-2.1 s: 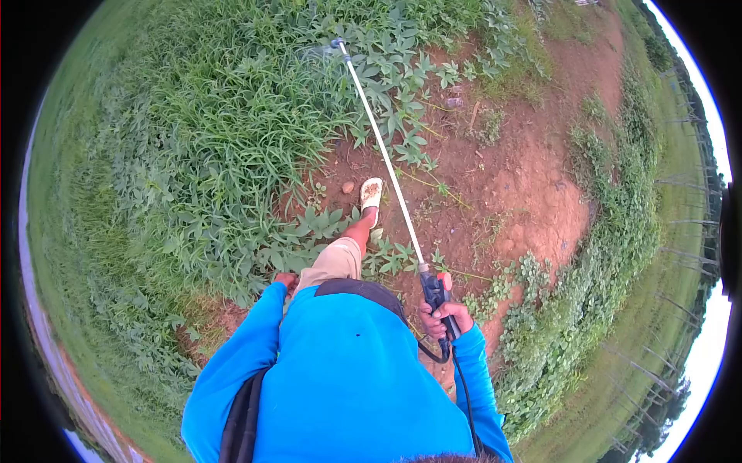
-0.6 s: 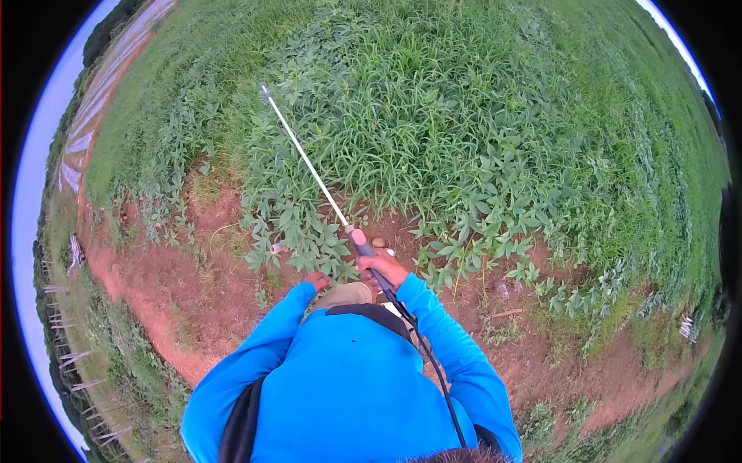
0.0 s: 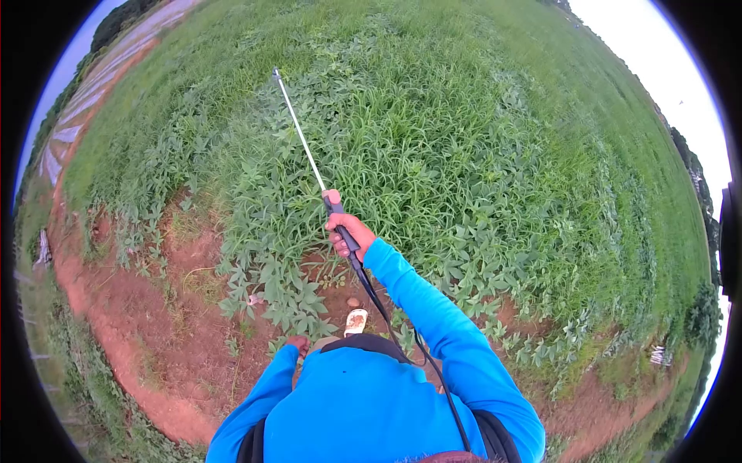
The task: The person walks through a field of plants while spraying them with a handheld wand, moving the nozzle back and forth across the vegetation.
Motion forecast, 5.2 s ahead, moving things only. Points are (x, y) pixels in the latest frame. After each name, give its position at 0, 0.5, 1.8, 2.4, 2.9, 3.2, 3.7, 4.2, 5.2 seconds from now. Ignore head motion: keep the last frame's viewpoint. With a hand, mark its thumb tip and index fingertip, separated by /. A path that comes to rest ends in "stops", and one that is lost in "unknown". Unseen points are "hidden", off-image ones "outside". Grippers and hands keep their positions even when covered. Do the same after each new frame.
spray wand with metal shaft and black handle: (313, 166) (488, 179) (327, 102) (411, 63) (499, 83) (527, 105) (446, 40) (384, 18) (474, 37)
left hand: (307, 339)/(309, 343) (322, 321)/(322, 327) (314, 287)/(315, 291) (335, 192)/(337, 198) (341, 160)/(343, 164) (341, 165)/(340, 170) (367, 114)/(368, 117) (357, 119)/(358, 123) (375, 103)/(375, 108)
right hand: (331, 224)/(335, 230) (463, 211)/(460, 219) (341, 138)/(341, 144) (397, 86)/(398, 94) (479, 97)/(479, 104) (501, 119)/(501, 126) (448, 60)/(447, 62) (397, 35)/(395, 37) (467, 49)/(467, 52)

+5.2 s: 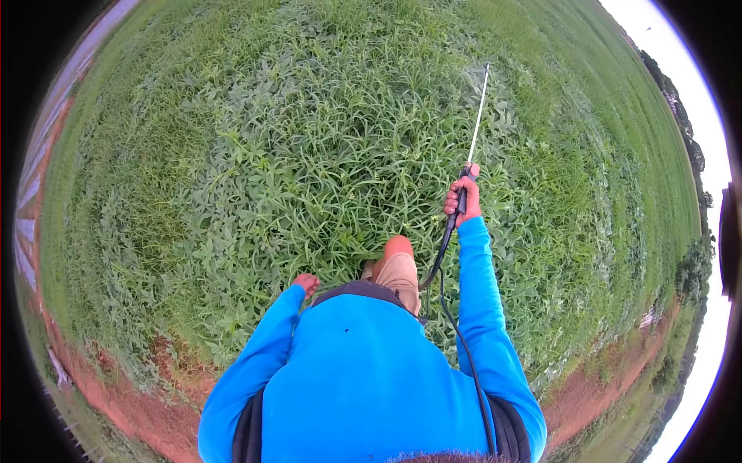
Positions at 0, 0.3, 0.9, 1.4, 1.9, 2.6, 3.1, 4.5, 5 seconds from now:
spray wand with metal shaft and black handle: (474, 141) (514, 144) (500, 84) (408, 50) (318, 20) (362, 9) (448, 27) outside outside
left hand: (316, 278)/(317, 283) (310, 268)/(312, 273) (320, 165)/(322, 171) (308, 195)/(307, 198) (323, 135)/(324, 141) (328, 130)/(329, 135) (337, 145)/(336, 152) (323, 81)/(325, 85) (329, 40)/(331, 44)
right hand: (459, 182)/(458, 190) (490, 172)/(489, 178) (481, 108)/(480, 113) (413, 79)/(414, 83) (342, 42)/(343, 45) (369, 31)/(370, 34) (445, 48)/(444, 53) (413, 2)/(410, 4) outside

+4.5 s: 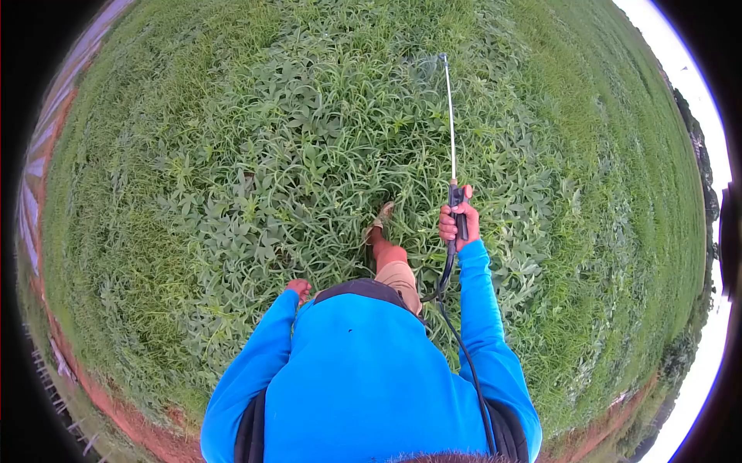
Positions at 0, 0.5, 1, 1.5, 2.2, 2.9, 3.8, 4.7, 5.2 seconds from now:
spray wand with metal shaft and black handle: (452, 150) (340, 56) (358, 23) (447, 42) (549, 68) (473, 10) outside outside outside
left hand: (307, 282)/(309, 287) (314, 209)/(317, 216) (319, 172)/(319, 179) (346, 135)/(346, 141) (366, 117)/(365, 121) (384, 74)/(384, 76) (360, 73)/(362, 77) (376, 58)/(377, 63) (367, 83)/(366, 88)
right hand: (458, 208)/(451, 212) (371, 100)/(367, 106) (368, 62)/(369, 68) (434, 68)/(433, 76) (525, 80)/(522, 85) (473, 28)/(472, 31) outside (490, 1)/(490, 5) (484, 7)/(484, 12)

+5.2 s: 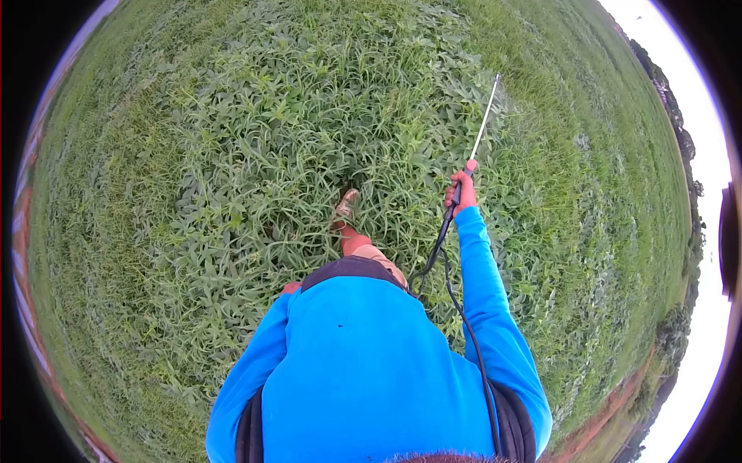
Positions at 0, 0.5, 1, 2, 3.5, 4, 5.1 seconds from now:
spray wand with metal shaft and black handle: (478, 141) (352, 65) (255, 44) (424, 32) outside outside outside
left hand: (304, 281)/(306, 283) (284, 212)/(287, 216) (286, 171)/(287, 179) (271, 152)/(271, 157) (307, 75)/(306, 81) (320, 57)/(319, 62) (312, 57)/(313, 60)
right hand: (457, 174)/(457, 182) (365, 104)/(364, 111) (291, 76)/(289, 82) (401, 50)/(401, 57) outside/(320, 1) outside outside

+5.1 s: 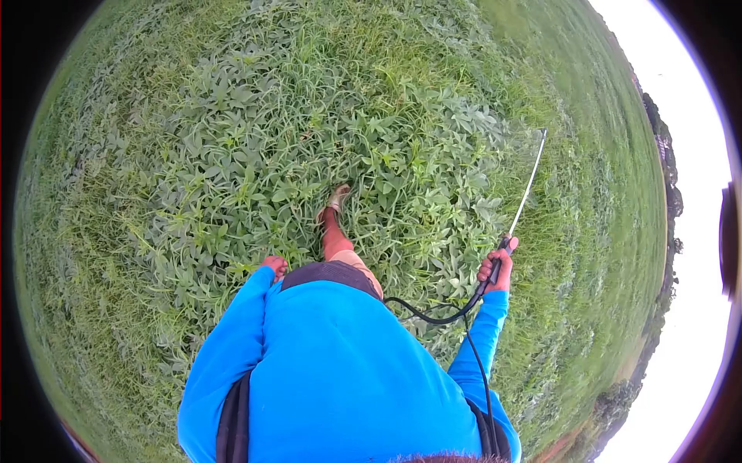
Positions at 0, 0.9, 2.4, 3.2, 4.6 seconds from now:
spray wand with metal shaft and black handle: (521, 208) (410, 62) (470, 30) (503, 22) outside
left hand: (283, 260)/(285, 265) (297, 147)/(298, 152) (287, 126)/(295, 128) (324, 54)/(324, 58) (316, 24)/(318, 26)
right hand: (496, 251)/(493, 257) (435, 108)/(428, 112) (463, 61)/(459, 65) (488, 35)/(487, 41) outside

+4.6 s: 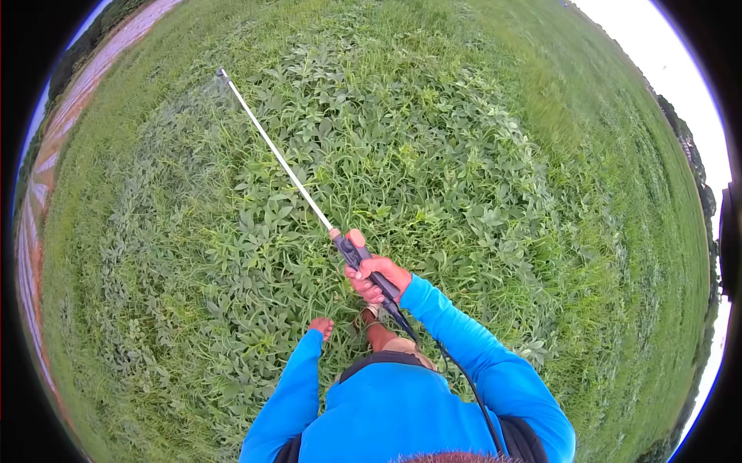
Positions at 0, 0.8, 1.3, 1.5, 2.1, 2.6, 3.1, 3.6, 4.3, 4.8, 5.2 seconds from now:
spray wand with metal shaft and black handle: (304, 192) (546, 270) (600, 271) (601, 243) (510, 173) (419, 111) (347, 44) (404, 33) (512, 66) (544, 80) (507, 63)
left hand: (328, 319)/(332, 324) (344, 346)/(345, 350) (349, 319)/(350, 322) (337, 282)/(338, 285) (323, 278)/(319, 277) (344, 237)/(345, 242) (346, 180)/(347, 187) (371, 137)/(372, 142) (372, 142)/(372, 146) (367, 129)/(368, 133) (368, 102)/(369, 105)
right hand: (361, 277)/(359, 277) (540, 341)/(534, 342) (574, 305)/(567, 310) (576, 274)/(570, 279) (515, 220)/(510, 225) (453, 159)/(450, 164) (380, 72)/(379, 77) (438, 51)/(437, 55) (532, 87)/(529, 91) (542, 95)/(540, 100) (501, 75)/(499, 79)

